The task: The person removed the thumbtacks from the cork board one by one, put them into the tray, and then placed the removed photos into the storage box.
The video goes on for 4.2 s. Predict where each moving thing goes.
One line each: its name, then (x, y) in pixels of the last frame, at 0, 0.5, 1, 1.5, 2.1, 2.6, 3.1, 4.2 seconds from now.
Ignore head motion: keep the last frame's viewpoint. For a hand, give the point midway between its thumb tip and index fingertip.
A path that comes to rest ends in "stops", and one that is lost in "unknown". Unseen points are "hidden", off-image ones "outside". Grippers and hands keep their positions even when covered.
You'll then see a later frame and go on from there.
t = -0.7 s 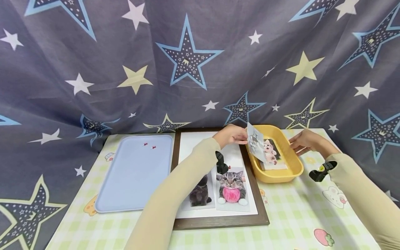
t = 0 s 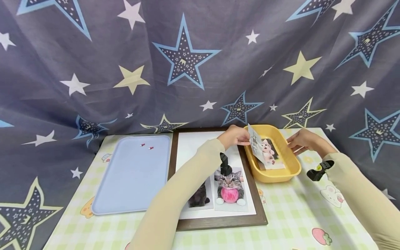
white kitten photo: (256, 144) (257, 146) (258, 148) (260, 149) (262, 149) (262, 150) (264, 151) (268, 153)
left hand: (243, 137) (243, 138) (242, 139) (244, 138) (246, 138) (248, 133) (250, 134) (254, 136)

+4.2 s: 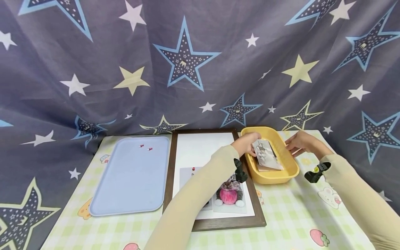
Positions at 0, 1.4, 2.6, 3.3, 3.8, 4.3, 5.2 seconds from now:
left hand: (253, 138) (255, 141) (251, 141) (258, 141) (252, 133) (228, 131) (195, 141)
right hand: (279, 147) (279, 147) (278, 147) (279, 147) (279, 147) (279, 146) (233, 138)

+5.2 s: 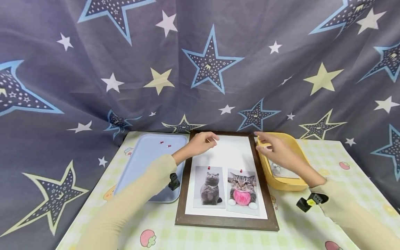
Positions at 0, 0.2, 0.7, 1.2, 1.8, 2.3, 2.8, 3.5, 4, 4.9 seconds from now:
left hand: (213, 141) (208, 142) (206, 148) (207, 157) (206, 162) (206, 163) (205, 165) (206, 165) stops
right hand: (250, 140) (235, 148) (214, 168) (209, 181) (209, 185) stops

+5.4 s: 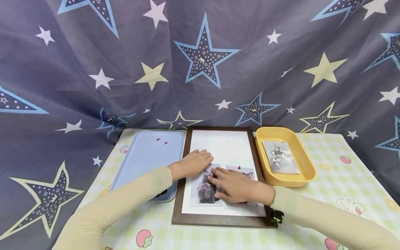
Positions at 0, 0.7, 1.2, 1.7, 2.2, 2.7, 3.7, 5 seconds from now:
red thumbtack: hidden hidden hidden hidden hidden (204, 153) (187, 140) (170, 139)
left hand: (205, 163) (205, 163) (206, 158) (205, 156) (204, 155) (199, 151) (185, 138) (168, 137)

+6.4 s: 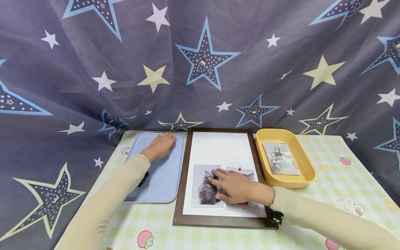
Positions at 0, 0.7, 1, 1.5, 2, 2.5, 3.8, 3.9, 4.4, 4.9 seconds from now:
left hand: (167, 145) (167, 146) (167, 147) (169, 147) (172, 144) (177, 141) (194, 158) (194, 158) stops

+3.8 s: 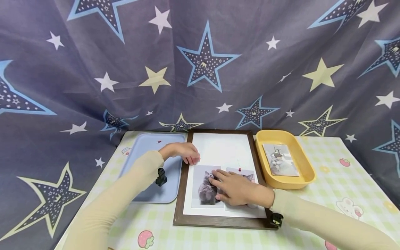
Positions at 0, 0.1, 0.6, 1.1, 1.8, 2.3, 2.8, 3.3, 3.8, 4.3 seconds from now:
left hand: (194, 158) (194, 159) (196, 160) (196, 161) (195, 165) (195, 166) (197, 170) (197, 172) stops

